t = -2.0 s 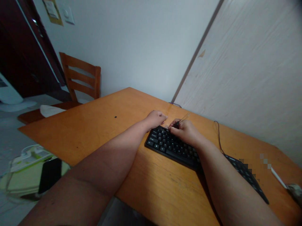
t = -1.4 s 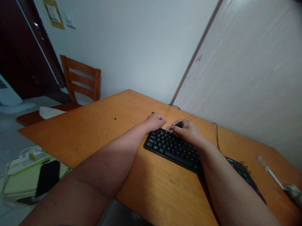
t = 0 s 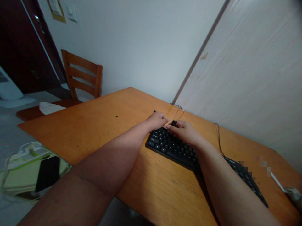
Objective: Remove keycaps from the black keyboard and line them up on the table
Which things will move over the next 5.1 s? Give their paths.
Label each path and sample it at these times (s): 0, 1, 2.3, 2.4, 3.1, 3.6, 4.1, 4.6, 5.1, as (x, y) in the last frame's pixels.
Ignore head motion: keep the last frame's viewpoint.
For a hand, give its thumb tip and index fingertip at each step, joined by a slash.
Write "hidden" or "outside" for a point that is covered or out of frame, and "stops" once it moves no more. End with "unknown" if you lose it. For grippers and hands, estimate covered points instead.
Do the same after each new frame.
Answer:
wire keycap puller with black handle: (174, 123) (181, 123) (188, 118) (188, 118) (180, 122) (179, 118) (168, 115) (166, 114) (166, 114)
black keycap: hidden hidden (173, 120) (173, 120) (173, 118) (171, 117) (163, 115) stops
left hand: (169, 121)/(165, 124) (167, 123)/(165, 125) (173, 122)/(174, 119) (172, 122)/(172, 117) (171, 114)/(170, 114) unknown
right hand: (167, 126)/(168, 130) (173, 126)/(174, 128) (179, 114)/(178, 118) (181, 113)/(178, 115) (174, 121)/(173, 120) (173, 120)/(172, 120) (164, 118)/(164, 118) (163, 117)/(162, 116) (163, 117)/(162, 116)

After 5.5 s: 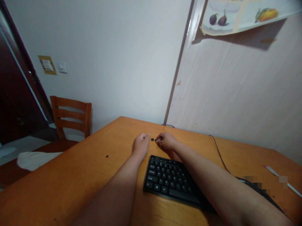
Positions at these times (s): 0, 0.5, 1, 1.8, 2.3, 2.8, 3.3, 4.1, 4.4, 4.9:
wire keycap puller with black handle: (161, 138) (177, 132) (187, 142) (179, 147) (177, 149) stops
left hand: (149, 135)/(147, 142) (149, 136)/(148, 142) (150, 136)/(148, 143) (152, 136)/(149, 142) (151, 136)/(150, 142) (152, 136)/(150, 142) (152, 136)/(150, 142) (158, 138)/(155, 144) (164, 143)/(161, 148) (168, 154)/(164, 155)
right hand: (157, 142)/(158, 140) (169, 130)/(169, 135) (178, 143)/(181, 144) (172, 148)/(175, 155) (170, 150)/(172, 157) (170, 152)/(172, 158) (170, 154)/(172, 160) (170, 155)/(171, 160) (169, 155)/(171, 160) (171, 155)/(173, 160)

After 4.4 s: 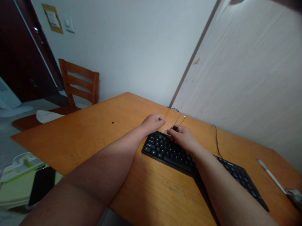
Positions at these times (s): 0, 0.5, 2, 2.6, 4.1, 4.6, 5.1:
wire keycap puller with black handle: (176, 129) (177, 129) (182, 125) (173, 131) (166, 120) stops
black keycap: hidden hidden (167, 127) (169, 126) (163, 120) stops
left hand: (166, 121)/(162, 125) (168, 131)/(164, 131) (168, 129)/(168, 127) (168, 128)/(167, 127) (155, 113)/(154, 118) unknown
right hand: (168, 131)/(169, 136) (171, 132)/(172, 136) (175, 121)/(171, 121) (168, 130)/(168, 128) (164, 120)/(163, 120) stops

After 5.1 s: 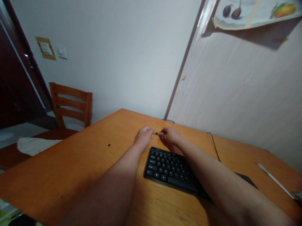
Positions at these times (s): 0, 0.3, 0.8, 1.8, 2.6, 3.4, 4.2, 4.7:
wire keycap puller with black handle: (165, 133) (176, 131) (195, 138) (184, 141) (184, 143) (181, 144) (179, 146) (179, 146)
left hand: (153, 130)/(153, 135) (153, 129)/(153, 134) (171, 133)/(169, 137) (171, 138)/(169, 141) (169, 139)/(168, 142) (170, 140)/(168, 143) (171, 142)/(169, 146) (171, 143)/(169, 147)
right hand: (161, 134)/(162, 135) (169, 129)/(168, 131) (185, 135)/(184, 138) (176, 144)/(178, 148) (175, 145)/(179, 151) (173, 145)/(177, 152) (172, 146)/(175, 154) (172, 146)/(175, 155)

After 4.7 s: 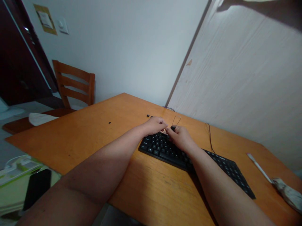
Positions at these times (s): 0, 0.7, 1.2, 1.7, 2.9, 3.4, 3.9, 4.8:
wire keycap puller with black handle: (173, 129) (174, 129) (177, 127) (180, 124) (173, 130) (174, 121) (167, 120) (165, 120)
black keycap: hidden hidden hidden (169, 130) hidden (168, 121) (162, 120) (162, 120)
left hand: (167, 126)/(165, 130) (165, 130)/(165, 131) (165, 134)/(164, 135) (169, 133)/(168, 132) (167, 126)/(169, 127) (153, 115)/(153, 119) stops
right hand: (167, 129)/(169, 136) (167, 130)/(171, 136) (172, 129)/(173, 135) (173, 124)/(173, 132) (169, 127)/(169, 126) (169, 123)/(168, 123) (164, 121)/(163, 121) (163, 121)/(162, 121)

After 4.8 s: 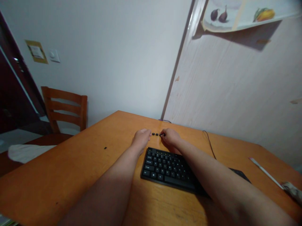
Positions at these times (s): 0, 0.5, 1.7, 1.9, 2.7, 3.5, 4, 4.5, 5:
wire keycap puller with black handle: (164, 134) (164, 135) (194, 138) (195, 138) (187, 144) (184, 146) stops
left hand: (150, 133)/(151, 136) (150, 133)/(151, 136) (152, 133)/(152, 137) (154, 132)/(152, 137) (165, 140)/(162, 145) (165, 143)/(162, 149) stops
right hand: (162, 136)/(161, 135) (162, 136)/(161, 135) (185, 137)/(187, 138) (186, 139)/(187, 139) (178, 145)/(181, 149) (176, 147)/(178, 151) stops

